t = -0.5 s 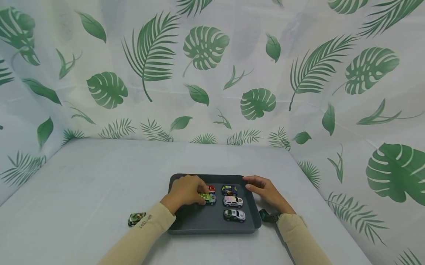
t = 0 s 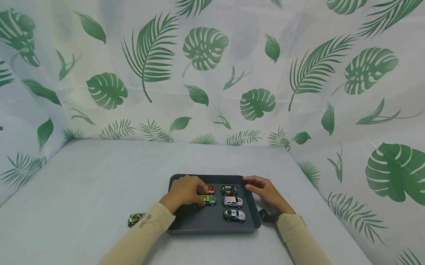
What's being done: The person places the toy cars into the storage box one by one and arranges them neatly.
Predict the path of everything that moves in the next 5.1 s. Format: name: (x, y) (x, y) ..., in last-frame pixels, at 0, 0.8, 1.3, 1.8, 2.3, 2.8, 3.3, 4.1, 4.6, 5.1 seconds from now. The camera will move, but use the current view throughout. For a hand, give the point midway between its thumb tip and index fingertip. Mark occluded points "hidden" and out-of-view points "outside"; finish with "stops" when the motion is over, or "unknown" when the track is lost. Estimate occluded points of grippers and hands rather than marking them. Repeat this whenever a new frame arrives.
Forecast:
camouflage toy car: (138, 219) (138, 219) (138, 219) (138, 219) (138, 219) (138, 219) (141, 219) (140, 219) (141, 211) (141, 200)
left hand: (214, 199) (210, 196) (202, 198) (190, 197) (175, 199) (161, 209) (154, 216) (149, 220) (150, 212) (152, 200)

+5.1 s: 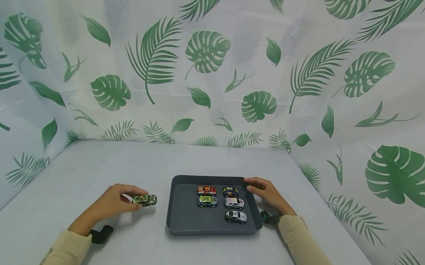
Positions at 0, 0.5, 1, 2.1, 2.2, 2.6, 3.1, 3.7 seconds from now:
camouflage toy car: (144, 200) (151, 199) (159, 198) (179, 205) (181, 205) (188, 208) (197, 210) (203, 213)
left hand: (154, 200) (161, 199) (169, 199) (188, 205) (190, 206) (196, 210) (204, 212) (212, 215)

